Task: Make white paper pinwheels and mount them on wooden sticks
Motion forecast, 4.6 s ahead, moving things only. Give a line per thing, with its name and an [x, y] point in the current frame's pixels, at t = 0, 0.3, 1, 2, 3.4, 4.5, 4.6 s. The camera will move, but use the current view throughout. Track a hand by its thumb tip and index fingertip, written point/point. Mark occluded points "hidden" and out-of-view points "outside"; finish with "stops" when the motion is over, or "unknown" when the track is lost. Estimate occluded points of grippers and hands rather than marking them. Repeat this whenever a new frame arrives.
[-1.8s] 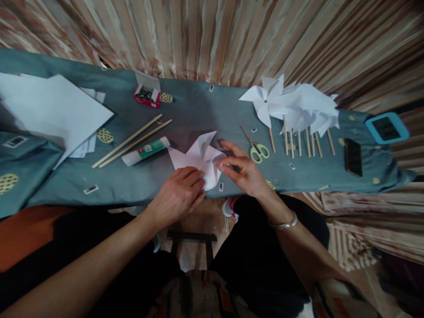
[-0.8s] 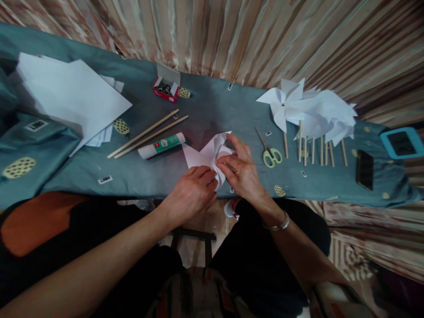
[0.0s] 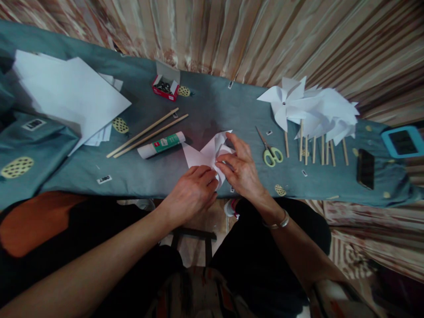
left hand: [215, 191]/[216, 187] [215, 192]/[216, 186] [215, 191]/[216, 188] [192, 174]/[198, 172] [205, 164]/[202, 168] stops
right hand: [218, 163]/[214, 163] [218, 163]/[214, 162] [219, 164]/[212, 165] [224, 173]/[211, 164] stops

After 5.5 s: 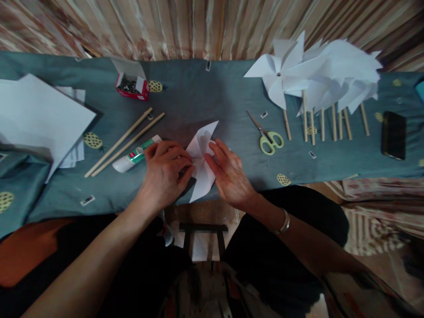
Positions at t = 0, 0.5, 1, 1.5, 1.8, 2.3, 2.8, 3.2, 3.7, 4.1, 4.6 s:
white paper pinwheel without a stick: [202, 159] [202, 159] [201, 160] [202, 160] [201, 161] [201, 160] [204, 159] [201, 159] [193, 153] [191, 151] [188, 153]
left hand: [194, 165]/[193, 170] [194, 164]/[193, 172] [194, 165]/[192, 170] [196, 166]/[194, 167] [183, 173]/[183, 175] [187, 177]/[182, 166] [197, 164]/[198, 161] [200, 159]/[201, 153] [201, 155]/[188, 137] [198, 155]/[187, 135] [193, 156]/[182, 134]
right hand: [217, 172]/[202, 157] [216, 172]/[201, 157] [216, 172]/[202, 161] [214, 172]/[201, 162] [214, 173]/[200, 163] [214, 166]/[202, 161] [218, 164]/[202, 161] [218, 169]/[199, 162] [207, 177]/[193, 156] [204, 186]/[192, 155] [198, 185]/[185, 156]

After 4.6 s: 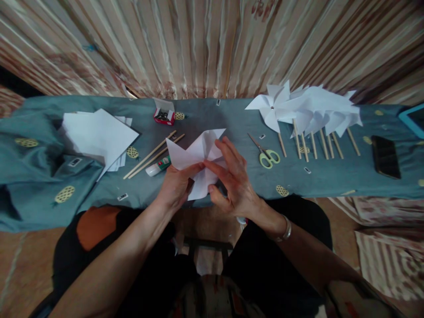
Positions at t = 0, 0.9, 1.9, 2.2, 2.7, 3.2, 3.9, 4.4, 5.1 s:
white paper pinwheel without a stick: [204, 162] [196, 149] [183, 141] [203, 155] [207, 161] stops
left hand: [208, 164]/[200, 148] [195, 151]/[188, 146] [180, 143]/[172, 141] [202, 158]/[195, 151] [208, 164]/[201, 158] [212, 163]/[205, 157] [210, 162]/[203, 155] stops
right hand: [210, 186]/[202, 164] [221, 149]/[225, 131] [223, 143]/[221, 135] [213, 156]/[214, 138] [207, 163]/[212, 148] [205, 163]/[211, 150] [205, 167]/[211, 153] [205, 167]/[212, 154] [207, 164]/[213, 150]

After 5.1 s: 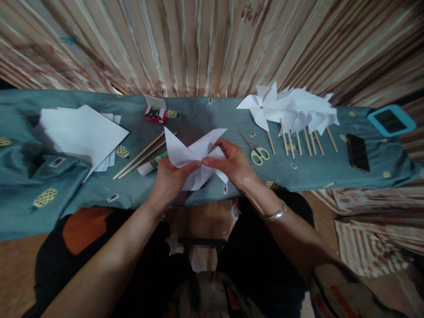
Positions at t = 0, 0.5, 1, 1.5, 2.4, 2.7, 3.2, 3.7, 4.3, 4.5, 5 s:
white paper pinwheel without a stick: [201, 161] [203, 161] [202, 160] [201, 161] [201, 160] [201, 160] [201, 159] [201, 161] [200, 161] [199, 160] [194, 155]
left hand: [203, 162]/[196, 156] [204, 162]/[198, 155] [202, 161]/[197, 158] [203, 160]/[196, 158] [203, 161]/[195, 155] [203, 159]/[196, 156] [202, 158]/[196, 155] [202, 161]/[196, 155] [201, 161]/[196, 157] [201, 160]/[196, 156] [193, 156]/[189, 153]
right hand: [201, 161]/[207, 147] [204, 159]/[208, 142] [204, 159]/[209, 147] [202, 160]/[205, 151] [203, 158]/[206, 151] [203, 158]/[206, 151] [204, 158]/[207, 149] [201, 160]/[208, 145] [201, 161]/[206, 149] [200, 160]/[205, 149] [213, 147]/[214, 139]

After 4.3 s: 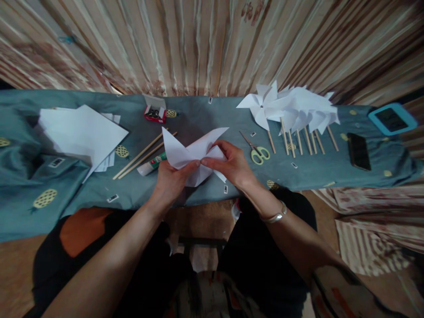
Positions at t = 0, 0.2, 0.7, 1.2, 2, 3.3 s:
white paper pinwheel without a stick: [200, 161] [199, 160] [194, 155] [156, 132] hidden [26, 59]
left hand: [201, 161]/[196, 157] [201, 160]/[196, 156] [193, 156]/[189, 152] [160, 136]/[149, 134] unknown
right hand: [201, 161]/[206, 149] [200, 160]/[205, 149] [213, 147]/[214, 138] [222, 138]/[223, 132] [202, 159]/[195, 159] [160, 112]/[156, 115]

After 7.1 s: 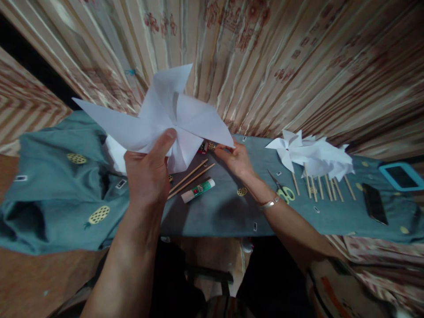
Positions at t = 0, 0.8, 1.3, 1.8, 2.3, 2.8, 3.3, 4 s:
white paper pinwheel without a stick: [176, 126] [223, 157] [223, 158] [224, 159] [227, 162] [232, 167] [237, 170] [241, 174]
small metal thumbtack: hidden [246, 184] [247, 185] [243, 187] [253, 183] [249, 190] [246, 196] [244, 195]
left hand: [176, 131]/[169, 125] [221, 159]/[217, 157] [220, 163]/[215, 159] [221, 161]/[218, 158] [227, 163]/[221, 163] [233, 172]/[228, 166] [238, 175]/[231, 170] [240, 178]/[234, 174]
right hand: [214, 150]/[215, 153] [249, 186]/[248, 189] [249, 186]/[245, 185] [244, 190]/[241, 191] [256, 186]/[251, 183] [245, 192]/[242, 195] [248, 199]/[246, 202] [247, 197]/[246, 197]

